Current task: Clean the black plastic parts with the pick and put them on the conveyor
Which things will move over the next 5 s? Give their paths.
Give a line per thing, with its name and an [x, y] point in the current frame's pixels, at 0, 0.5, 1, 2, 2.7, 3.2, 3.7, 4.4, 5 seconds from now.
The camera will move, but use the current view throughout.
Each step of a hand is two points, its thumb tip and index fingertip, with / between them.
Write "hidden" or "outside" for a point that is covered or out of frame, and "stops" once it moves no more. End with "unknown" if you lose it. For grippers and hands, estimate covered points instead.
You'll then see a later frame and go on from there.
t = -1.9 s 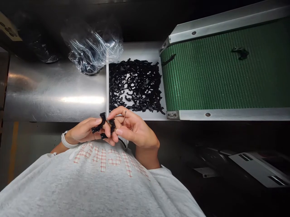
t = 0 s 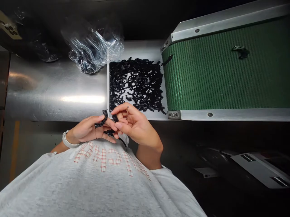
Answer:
thin metal pick: [127, 112] hidden hidden [120, 108] [121, 117] [124, 116] [125, 118] hidden hidden
curved black plastic part: [103, 121] [105, 116] [105, 118] [104, 117] [94, 114] [95, 117] [95, 117] [112, 40] hidden
curved black plastic part: [114, 123] [116, 115] [117, 115] [115, 115] [106, 113] [108, 114] [107, 116] [115, 40] hidden
left hand: [105, 115]/[112, 130] [109, 111]/[116, 127] [109, 113]/[114, 127] [106, 113]/[119, 125] [96, 108]/[102, 122] [94, 111]/[102, 126] [93, 113]/[101, 128] [114, 45]/[115, 47] [92, 57]/[94, 51]
right hand: [112, 125]/[112, 115] [102, 119]/[106, 112] [103, 118]/[108, 116] [107, 121]/[106, 111] [107, 121]/[105, 117] [110, 117]/[106, 118] [109, 118]/[106, 122] [128, 104]/[123, 112] [120, 104]/[123, 102]

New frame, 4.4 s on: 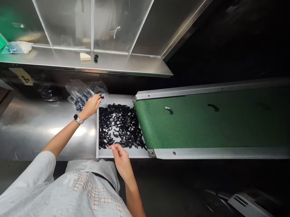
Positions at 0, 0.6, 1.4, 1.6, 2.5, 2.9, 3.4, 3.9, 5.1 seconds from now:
pair of curved black plastic parts: hidden hidden hidden [113, 141] [107, 140] [103, 147] [102, 150] [100, 151] [92, 156]
left hand: [102, 100]/[103, 100] [86, 102]/[88, 98] [77, 135]/[79, 133] [86, 137]/[88, 135] [92, 142]/[94, 140] [103, 147]/[103, 145] [102, 152]/[102, 146] [99, 149]/[100, 152] [85, 158]/[90, 161]
right hand: [111, 144]/[109, 151] [107, 140]/[110, 138] [106, 140]/[108, 138] [108, 141]/[110, 139] [103, 139]/[104, 139] [100, 147]/[102, 147] [99, 151]/[101, 152] [103, 153]/[102, 150] [98, 157]/[95, 162]

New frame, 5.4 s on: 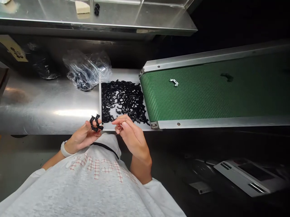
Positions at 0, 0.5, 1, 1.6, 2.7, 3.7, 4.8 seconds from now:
thin metal pick: [119, 125] [120, 135] [120, 140] [119, 139] stops
pair of curved black plastic parts: [96, 123] [98, 129] stops
left hand: [87, 120]/[92, 125] [92, 128]/[98, 133] [94, 134]/[100, 139] [96, 133]/[102, 138] [102, 132]/[103, 139] [101, 134]/[102, 141] [99, 133]/[101, 140]
right hand: [123, 122]/[110, 124] [115, 134]/[108, 131] [110, 138]/[108, 135] [111, 138]/[108, 135] [114, 132]/[106, 134] [109, 134]/[107, 137] [112, 132]/[103, 134]

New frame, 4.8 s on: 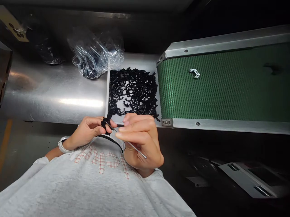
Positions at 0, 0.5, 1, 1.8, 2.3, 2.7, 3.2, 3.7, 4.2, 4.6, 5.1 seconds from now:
thin metal pick: [130, 143] [157, 140] [142, 140] [138, 139] [136, 137] [137, 139] [136, 137] [137, 137] [137, 140] [137, 135] [136, 138]
right hand: [122, 132]/[112, 134] [148, 136]/[143, 136] [131, 134]/[127, 134] [129, 132]/[124, 132] [130, 129]/[119, 130] [126, 129]/[123, 131] [127, 130]/[121, 130] [131, 130]/[121, 131] [124, 129]/[123, 132] [130, 129]/[119, 130] [125, 128]/[123, 131]

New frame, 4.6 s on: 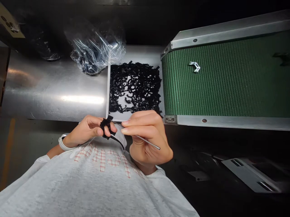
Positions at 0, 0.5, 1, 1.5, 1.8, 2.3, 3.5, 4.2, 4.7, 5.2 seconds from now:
thin metal pick: [138, 136] [137, 139] [131, 125] [127, 114] [128, 115] [122, 117] [123, 114] [123, 112] [129, 111] [133, 107]
pair of curved black plastic parts: [107, 127] [107, 127] [106, 126] [108, 132] [109, 132] [113, 133] [113, 129] [112, 127] [112, 127] [118, 118]
left hand: [102, 133]/[109, 138] [102, 133]/[109, 139] [100, 131]/[106, 137] [102, 132]/[101, 144] [102, 133]/[104, 145] [109, 133]/[109, 143] [109, 128]/[108, 138] [106, 121]/[107, 130] [109, 121]/[109, 131] [116, 125]/[118, 125]

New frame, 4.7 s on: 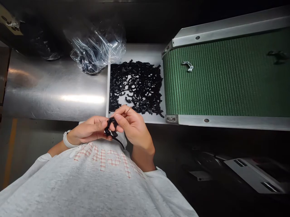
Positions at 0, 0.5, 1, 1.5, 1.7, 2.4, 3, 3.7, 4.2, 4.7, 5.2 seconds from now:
thin metal pick: [128, 111] [132, 107] [134, 108] [132, 112] [132, 112] [130, 110] [128, 112] [130, 113] [131, 113] [131, 114] [122, 115]
pair of curved black plastic parts: [111, 127] [117, 118] [115, 114] [111, 114] [110, 115] [110, 121] [110, 121] [110, 122] [109, 121] [109, 121] [105, 116]
left hand: [107, 121]/[108, 131] [115, 125]/[117, 125] [109, 119]/[113, 110] [108, 114]/[111, 117] [105, 116]/[109, 118] [106, 126]/[108, 126] [103, 123]/[107, 127] [103, 122]/[107, 125] [102, 121]/[108, 121] [101, 121]/[105, 124] [101, 120]/[102, 119]
right hand: [114, 114]/[114, 119] [121, 108]/[117, 111] [121, 108]/[119, 111] [120, 112]/[115, 113] [119, 113]/[114, 114] [110, 121]/[115, 119] [115, 121]/[114, 117] [113, 120]/[115, 113] [113, 117]/[115, 112] [113, 119]/[116, 110] [105, 123]/[108, 108]

